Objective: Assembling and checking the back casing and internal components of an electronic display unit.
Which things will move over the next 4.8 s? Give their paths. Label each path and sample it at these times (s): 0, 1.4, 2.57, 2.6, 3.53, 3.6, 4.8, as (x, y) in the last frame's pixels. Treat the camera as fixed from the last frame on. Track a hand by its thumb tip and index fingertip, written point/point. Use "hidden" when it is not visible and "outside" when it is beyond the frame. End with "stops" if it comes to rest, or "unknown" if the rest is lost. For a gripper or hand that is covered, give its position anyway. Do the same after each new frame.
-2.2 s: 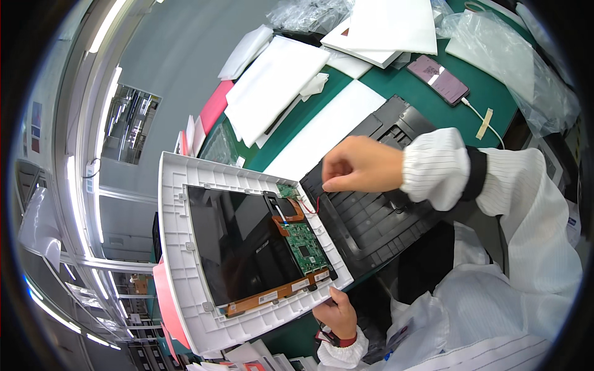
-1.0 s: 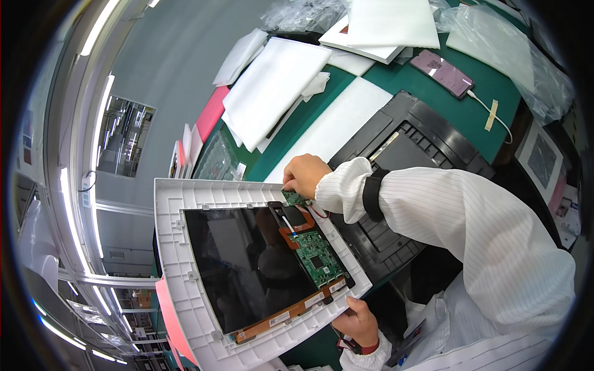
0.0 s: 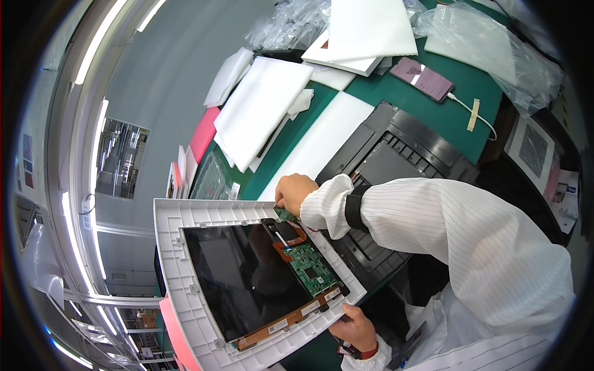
white display frame with screen: (255, 283) (383, 188) (372, 185) (370, 183) hidden hidden hidden
dark grey back casing: (388, 181) hidden hidden hidden (379, 198) (380, 198) (390, 195)
left hand: (345, 304)/(317, 301) (370, 276)/(340, 261) (322, 253)/(325, 247) (321, 254)/(324, 248) (313, 261)/(314, 242) (309, 260)/(306, 241) (333, 165)/(328, 159)
right hand: (280, 205)/(282, 201) (435, 143)/(433, 134) (440, 133)/(421, 121) (439, 131)/(419, 117) (419, 128)/(410, 132) (418, 126)/(409, 130) (361, 150)/(352, 155)

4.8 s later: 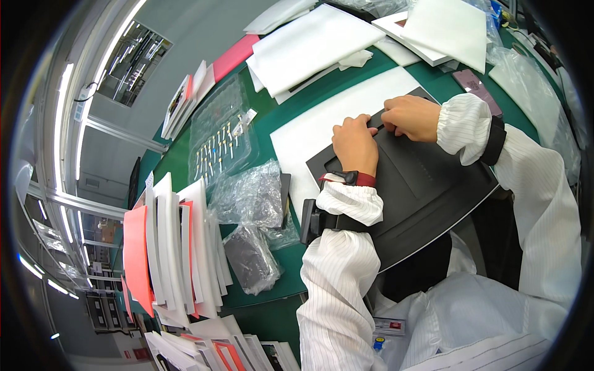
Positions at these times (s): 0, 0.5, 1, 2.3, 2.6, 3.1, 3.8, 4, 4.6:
dark grey back casing: (408, 181) (412, 183) (408, 183) (456, 177) stops
small black cover panel: (404, 167) (403, 172) (404, 173) (306, 155) (262, 177) stops
small black cover panel: (251, 258) (251, 258) (251, 258) (251, 258) (251, 258) (249, 259) (327, 242) (316, 231) (345, 191)
clear plastic bag: (252, 260) (252, 260) (252, 260) (252, 260) (252, 260) (254, 262) (329, 221) (318, 205) (275, 174)
left hand: (369, 128)/(366, 120) (367, 131)/(363, 119) (368, 131)/(366, 121) (302, 181)/(304, 170) (245, 202)/(231, 198) (243, 254)/(213, 247) (292, 226)/(306, 202) (267, 203)/(275, 190) (225, 143)/(248, 145)
right hand: (404, 126)/(394, 126) (401, 134)/(399, 133) (406, 139)/(403, 136) (372, 108)/(361, 100) (409, 144)/(393, 133) (423, 202)/(407, 193) (350, 179)/(346, 195) (361, 146)/(343, 170) (326, 154)/(299, 171)

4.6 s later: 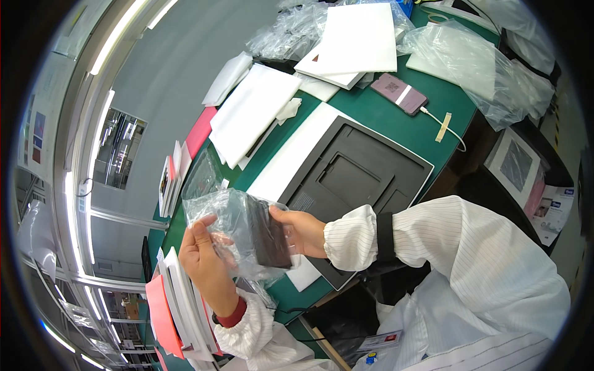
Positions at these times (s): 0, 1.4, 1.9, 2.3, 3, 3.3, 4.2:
dark grey back casing: (353, 190) (353, 190) (353, 190) (343, 195) (335, 183) (341, 188) (357, 183)
small black cover panel: (267, 233) (338, 176) (344, 179) (348, 180) (341, 182) (341, 181) (353, 173)
clear plastic bag: (232, 232) (240, 274) stops
left hand: (195, 221)/(211, 218) (335, 183)/(316, 168) (338, 184)/(317, 167) (326, 174)/(302, 165) (329, 179)/(303, 169) (334, 186)/(300, 169) (287, 231)/(269, 213)
right hand: (272, 205)/(261, 222) (348, 159)/(320, 135) (354, 164)/(332, 147) (357, 167)/(332, 150) (343, 167)/(323, 142) (351, 170)/(329, 144) (401, 228)/(394, 212)

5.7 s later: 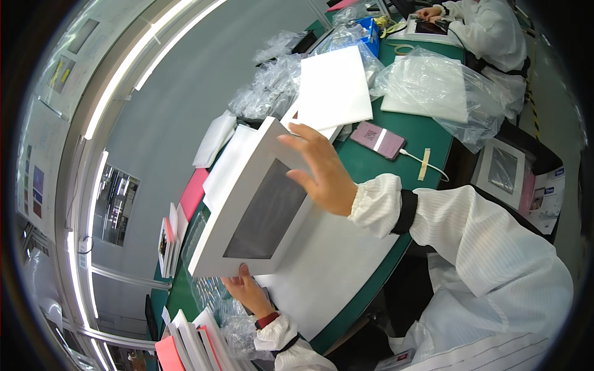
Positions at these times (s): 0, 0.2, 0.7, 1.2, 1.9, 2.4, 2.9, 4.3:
right hand: (292, 174)/(284, 140) (311, 176)/(305, 152) (319, 179)/(309, 160) (320, 177)/(311, 163) stops

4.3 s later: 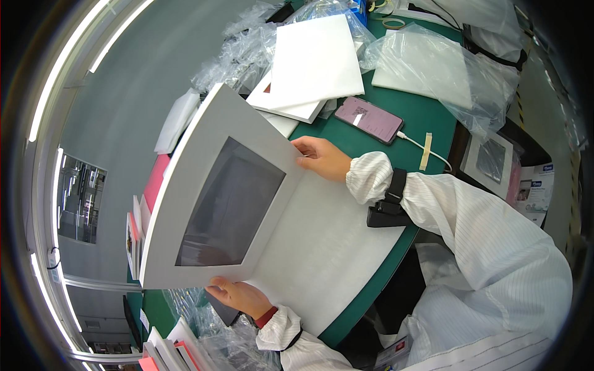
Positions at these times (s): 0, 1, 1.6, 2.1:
right hand: (298, 161)/(289, 148) (298, 165)/(289, 149) (297, 163)/(289, 148) (324, 124)/(308, 120)

